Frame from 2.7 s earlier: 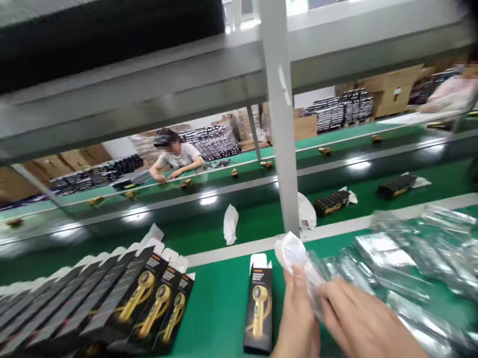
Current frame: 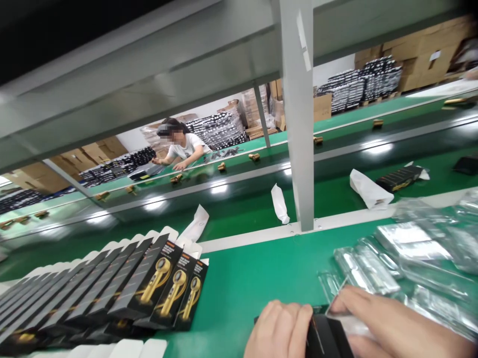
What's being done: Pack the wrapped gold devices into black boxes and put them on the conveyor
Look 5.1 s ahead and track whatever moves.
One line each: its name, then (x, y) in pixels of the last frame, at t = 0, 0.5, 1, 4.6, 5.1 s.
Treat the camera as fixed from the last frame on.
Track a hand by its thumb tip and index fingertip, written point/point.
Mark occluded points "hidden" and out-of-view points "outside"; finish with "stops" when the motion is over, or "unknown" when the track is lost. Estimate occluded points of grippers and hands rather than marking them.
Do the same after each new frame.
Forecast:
black product box: (317, 336) (278, 225) (325, 202) stops
black product box: (149, 278) (149, 278) (149, 278) (235, 257) (306, 318)
device in white wrapper: (354, 327) (311, 222) (338, 203) stops
left hand: (322, 354)/(308, 309) (283, 244)/(271, 224) (273, 215)/(273, 212) (240, 278)/(221, 254) outside/(294, 296)
right hand: (350, 334)/(337, 324) (370, 182)/(359, 176) unknown

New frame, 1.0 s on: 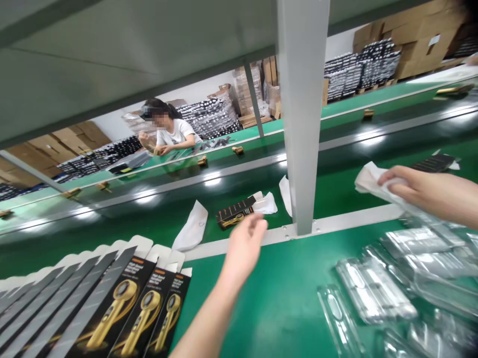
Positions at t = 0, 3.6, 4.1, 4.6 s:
black product box: (114, 308) (217, 280) outside outside
left hand: (265, 221)/(265, 215) (221, 312)/(199, 276) outside/(291, 331) outside

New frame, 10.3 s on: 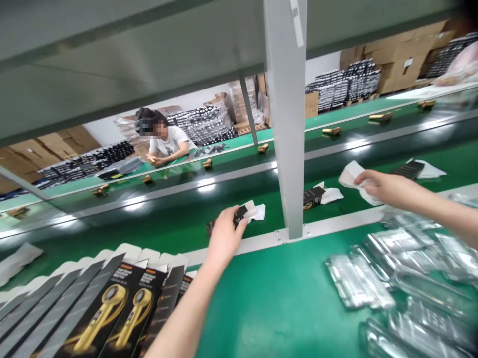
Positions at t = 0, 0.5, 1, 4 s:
black product box: (233, 219) (237, 239) stops
black product box: (136, 313) (136, 313) (136, 313) outside
device in white wrapper: (256, 212) (269, 231) stops
device in white wrapper: hidden (270, 287) (273, 329) outside
left hand: (247, 222)/(244, 212) (261, 272)/(268, 276) (269, 309)/(271, 304) outside

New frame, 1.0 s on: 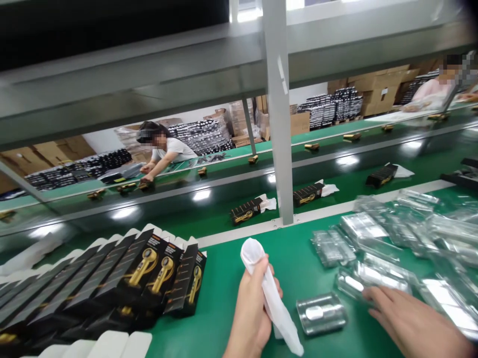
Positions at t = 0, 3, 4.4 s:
black product box: (161, 275) (294, 321) (245, 202)
device in white wrapper: (269, 293) (334, 295) (267, 196)
clear plastic tray: (358, 288) (324, 292) hidden
left hand: (266, 256)/(267, 259) (302, 352)/(278, 300) (254, 216)/(249, 210)
right hand: (375, 307)/(363, 294) (322, 301)/(308, 300) unknown

